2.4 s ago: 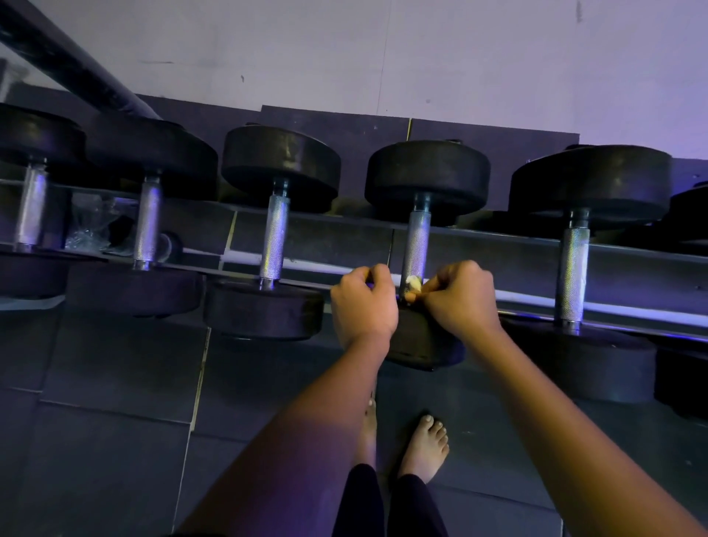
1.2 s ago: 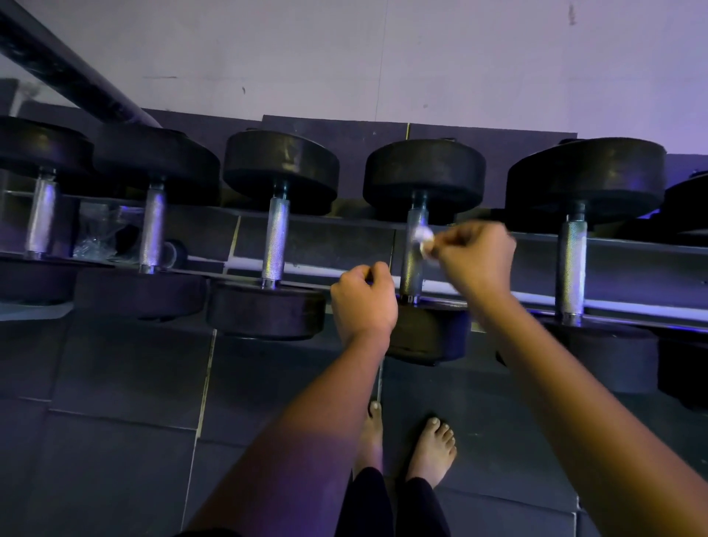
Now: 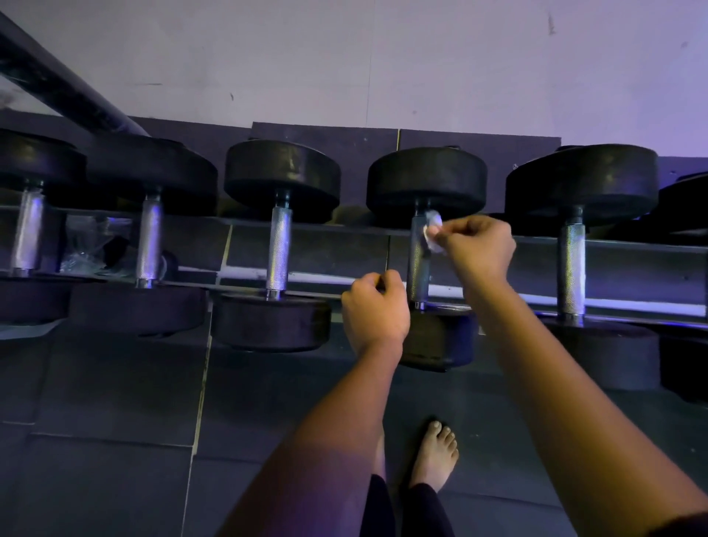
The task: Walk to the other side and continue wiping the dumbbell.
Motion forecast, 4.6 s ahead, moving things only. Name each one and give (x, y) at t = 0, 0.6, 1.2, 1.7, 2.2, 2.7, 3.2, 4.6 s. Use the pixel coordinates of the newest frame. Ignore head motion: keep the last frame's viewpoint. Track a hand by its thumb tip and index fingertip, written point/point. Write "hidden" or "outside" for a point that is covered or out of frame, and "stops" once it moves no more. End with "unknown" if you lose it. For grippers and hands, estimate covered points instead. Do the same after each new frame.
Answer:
small crumpled white wipe: (433, 227) (416, 279) (478, 262) (591, 298) (580, 235) (584, 252) (579, 273) (583, 254)
left hand: (386, 269)/(400, 293) (390, 272)/(400, 298) (464, 256)/(466, 277) (566, 293)/(568, 306) (560, 294)/(576, 312) (561, 291)/(560, 305) (558, 295)/(567, 310) (563, 296)/(579, 316)
right hand: (429, 229)/(436, 234) (419, 282)/(427, 289) (480, 269)/(486, 275) (594, 302)/(607, 302) (592, 238)/(590, 235) (590, 261)/(591, 259) (585, 281)/(590, 278) (580, 263)/(589, 262)

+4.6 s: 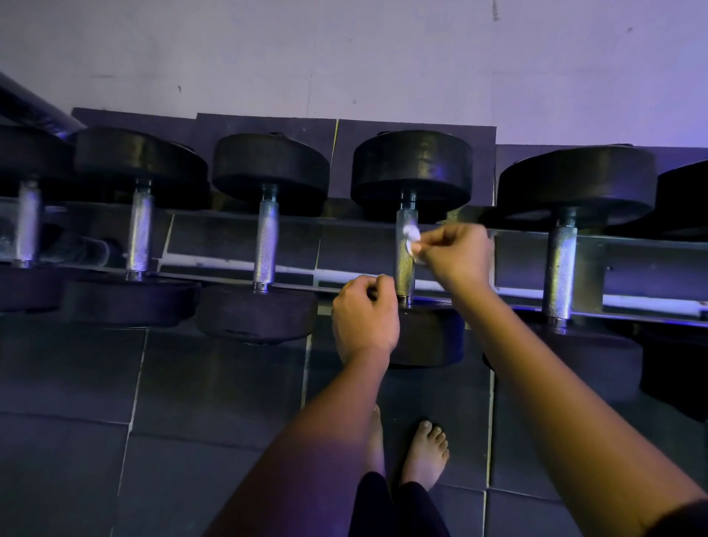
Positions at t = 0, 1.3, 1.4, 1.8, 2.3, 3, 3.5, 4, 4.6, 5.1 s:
small crumpled white wipe: (412, 237) (386, 271) (386, 233) (387, 253) (399, 245) (411, 212) (413, 221) (407, 255) (408, 213) (405, 269)
right hand: (411, 246)/(416, 245) (395, 270)/(396, 274) (397, 237)/(396, 238) (401, 255)/(404, 263) (412, 249)/(411, 249) (407, 207)/(416, 204) (409, 227)/(419, 223) (404, 260)/(415, 261) (408, 205)/(412, 212) (405, 278)/(420, 280)

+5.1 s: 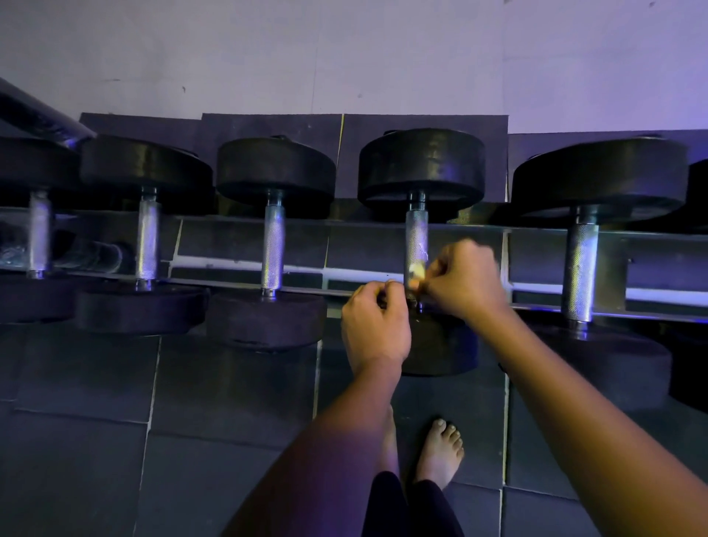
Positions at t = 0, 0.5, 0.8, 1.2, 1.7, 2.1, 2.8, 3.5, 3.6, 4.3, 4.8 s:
small crumpled white wipe: (416, 272) (423, 276) (426, 218) (433, 260) (417, 240) (431, 240) (426, 275) (436, 262) (435, 255) (436, 252) (592, 268)
left hand: (388, 281)/(400, 303) (388, 279)/(402, 303) (390, 279)/(403, 305) (388, 280)/(402, 302) (390, 283)/(402, 303) (389, 283)/(401, 300) (389, 282)/(401, 302) (388, 282)/(401, 305) (389, 282)/(402, 304) (393, 282)/(405, 304) (545, 284)/(543, 291)
right hand: (416, 281)/(432, 284) (421, 282)/(434, 288) (424, 218)/(433, 215) (434, 265)/(438, 262) (428, 244)/(425, 244) (432, 259)/(432, 249) (427, 288)/(429, 286) (436, 269)/(436, 271) (437, 265)/(435, 264) (446, 260)/(440, 258) (596, 269)/(601, 271)

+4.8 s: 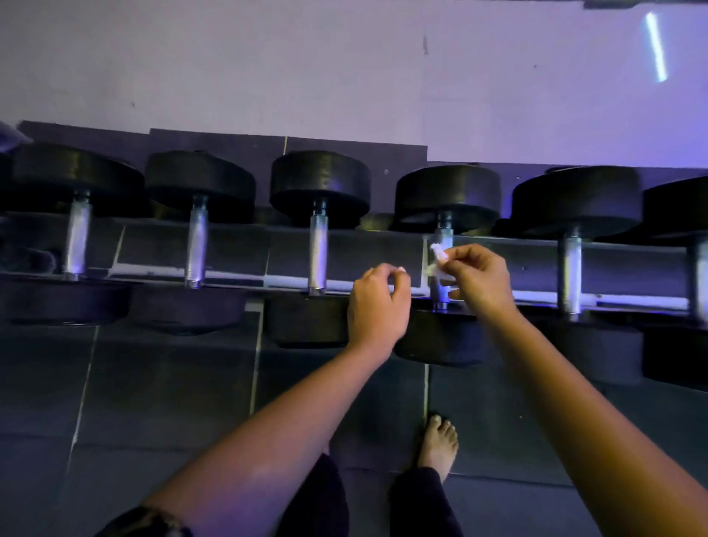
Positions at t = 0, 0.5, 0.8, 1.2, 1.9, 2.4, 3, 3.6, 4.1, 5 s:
small crumpled white wipe: (438, 258) (443, 294) (455, 244) (443, 287) (459, 275) (454, 254) (454, 267) (441, 271) (455, 244) (452, 240)
left hand: (400, 268)/(405, 276) (413, 277)/(422, 289) (417, 278)/(432, 293) stops
right hand: (442, 259)/(443, 260) (452, 295)/(449, 292) (461, 241)/(455, 237) (452, 295)/(451, 293) (461, 284)/(467, 279) (454, 265)/(456, 262) (440, 274)/(451, 273) (445, 273)/(450, 275) (453, 257)/(459, 256) (453, 241)/(454, 244)

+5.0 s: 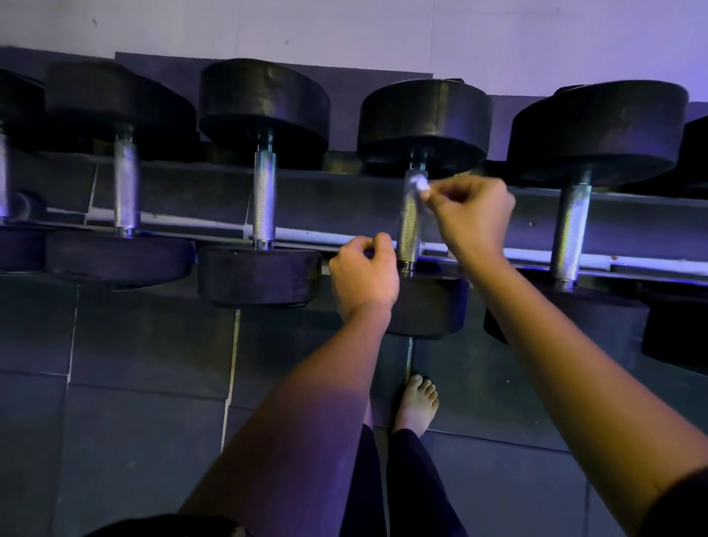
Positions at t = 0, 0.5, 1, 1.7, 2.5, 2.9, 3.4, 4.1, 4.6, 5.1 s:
small crumpled white wipe: (420, 185) (410, 208) (414, 204) (429, 190) (423, 181) (420, 206) (421, 214) (414, 169) (425, 173) (410, 249)
right hand: (421, 187)/(423, 191) (414, 208)/(419, 212) (419, 210)/(425, 214) (431, 196)/(431, 197) (430, 178)/(431, 182) (423, 216)/(427, 217) (431, 222)/(424, 217) (418, 165)/(419, 174) (431, 174)/(429, 180) (419, 253)/(425, 256)

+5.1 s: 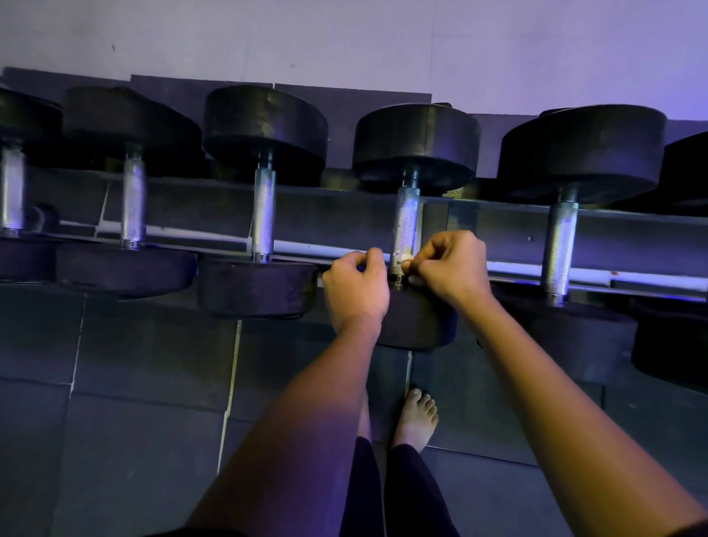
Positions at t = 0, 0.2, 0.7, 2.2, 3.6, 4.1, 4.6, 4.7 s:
small crumpled white wipe: (403, 262) (418, 232) (403, 264) (418, 223) (420, 216) (414, 239) (410, 203) (401, 210)
right hand: (412, 266)/(417, 269) (418, 236)/(425, 241) (411, 269)/(410, 268) (420, 228)/(423, 224) (421, 224)/(421, 221) (416, 248)/(418, 244) (418, 208)/(415, 206) (409, 218)/(404, 220)

